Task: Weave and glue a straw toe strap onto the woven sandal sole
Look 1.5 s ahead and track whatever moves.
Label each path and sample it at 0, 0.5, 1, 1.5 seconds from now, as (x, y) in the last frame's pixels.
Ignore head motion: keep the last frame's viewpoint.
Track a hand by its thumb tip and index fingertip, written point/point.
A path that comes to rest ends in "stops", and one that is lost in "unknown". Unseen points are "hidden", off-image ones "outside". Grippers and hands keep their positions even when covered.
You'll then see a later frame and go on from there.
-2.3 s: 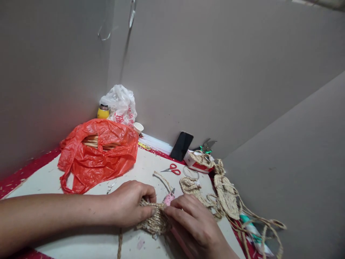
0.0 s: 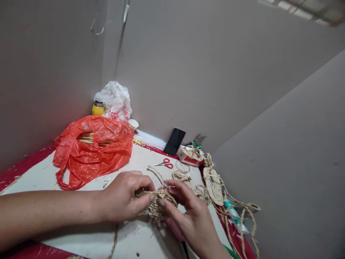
woven straw sandal sole: (157, 204) (157, 209) (145, 201) (144, 207)
left hand: (150, 196)/(152, 200) (155, 201)/(148, 203) (150, 183)/(146, 191) (150, 187)/(147, 192)
right hand: (164, 199)/(164, 186) (163, 204)/(167, 181) (152, 204)/(154, 179) (154, 200)/(151, 187)

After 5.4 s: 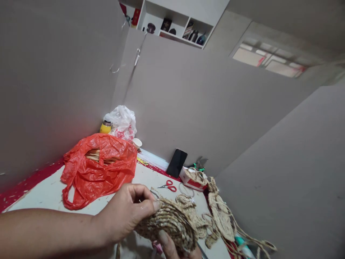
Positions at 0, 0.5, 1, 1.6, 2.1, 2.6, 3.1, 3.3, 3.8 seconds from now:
woven straw sandal sole: (166, 225) (150, 203) (150, 225) (152, 229) (149, 228) (151, 222) (151, 231) (151, 231) (148, 230)
left hand: (162, 207)/(153, 209) (153, 196)/(147, 194) (147, 213)/(147, 215) (147, 219)/(150, 220) (147, 219)/(148, 222) (149, 221)/(149, 224) (146, 218)/(148, 221) stops

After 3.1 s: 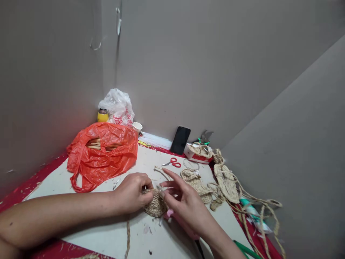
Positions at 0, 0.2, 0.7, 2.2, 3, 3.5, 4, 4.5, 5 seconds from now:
woven straw sandal sole: (155, 204) (155, 203) (153, 203) (139, 199) (135, 202) (148, 174) (153, 175) (166, 172) (166, 179)
left hand: (150, 193)/(152, 196) (149, 193)/(152, 196) (149, 192)/(154, 196) (146, 179)/(147, 184) (145, 183)/(147, 185) (147, 161)/(145, 166) (144, 158)/(143, 161) (141, 156)/(138, 155) (146, 169)/(141, 172)
right hand: (164, 190)/(162, 169) (172, 182)/(171, 164) (161, 195)/(157, 173) (142, 206)/(145, 181) (140, 207)/(140, 186) (172, 184)/(170, 177) (151, 174)/(151, 176) (168, 167)/(167, 156) (157, 178)/(156, 177)

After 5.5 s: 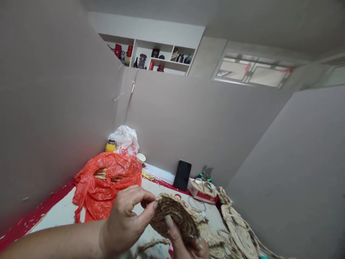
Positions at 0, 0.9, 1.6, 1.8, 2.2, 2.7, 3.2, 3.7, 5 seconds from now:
woven straw sandal sole: (174, 218) (171, 221) (167, 223) (167, 225) (165, 225) (161, 224) (161, 226) (173, 215) (156, 235)
left hand: (154, 202)/(155, 207) (157, 202)/(154, 209) (155, 209)/(155, 204) (155, 212)/(156, 207) (151, 211)/(153, 207) (148, 209)/(150, 197) (152, 215)/(152, 201) (162, 223)/(157, 209) (157, 208)/(160, 212)
right hand: (165, 215)/(164, 211) (162, 221)/(163, 214) (161, 224)/(162, 222) (162, 225)/(164, 225) (161, 225)/(161, 222) unknown

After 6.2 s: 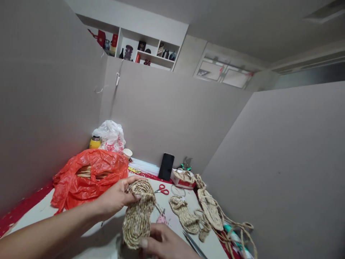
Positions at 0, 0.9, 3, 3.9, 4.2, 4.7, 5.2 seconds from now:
woven straw sandal sole: (139, 214) (128, 216) hidden (137, 198) stops
short braided straw strip: (158, 208) (158, 208) (153, 195) (161, 196) (158, 194) (157, 193) (152, 192)
left hand: (145, 198)/(148, 182) (134, 192)/(135, 177) unknown
right hand: (141, 241)/(136, 241) (193, 204)/(183, 207) (157, 197)/(155, 199) (162, 195)/(161, 196) (160, 196)/(158, 196) (158, 193)/(155, 193) (153, 189)/(153, 197)

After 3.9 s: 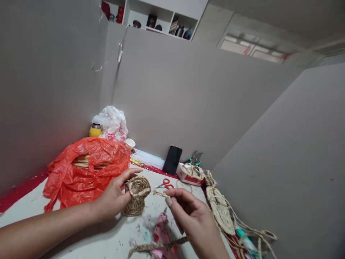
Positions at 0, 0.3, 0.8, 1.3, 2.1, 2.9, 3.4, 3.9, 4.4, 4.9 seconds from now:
woven straw sandal sole: (136, 196) (137, 195) (138, 196) (139, 195) (135, 202) (137, 194) (137, 192) (139, 186) stops
short braided straw strip: (164, 196) (162, 193) (160, 192) (154, 189) (150, 194) (146, 192) (135, 188) (135, 185) stops
left hand: (138, 190)/(142, 173) (138, 191)/(143, 177) (139, 192)/(145, 178) (140, 197)/(147, 180) (142, 199)/(144, 200) (136, 177)/(137, 181) (134, 174)/(132, 176) (132, 169)/(129, 172) (130, 168)/(128, 168) (131, 170)/(131, 166)
right hand: (166, 196)/(165, 196) (164, 196)/(162, 197) (162, 193)/(158, 192) (155, 187)/(155, 196) (151, 192)/(150, 202) (141, 205)/(139, 214) (136, 207)/(129, 215) (136, 201)/(134, 209) (138, 199)/(139, 206) (137, 203)/(136, 208)

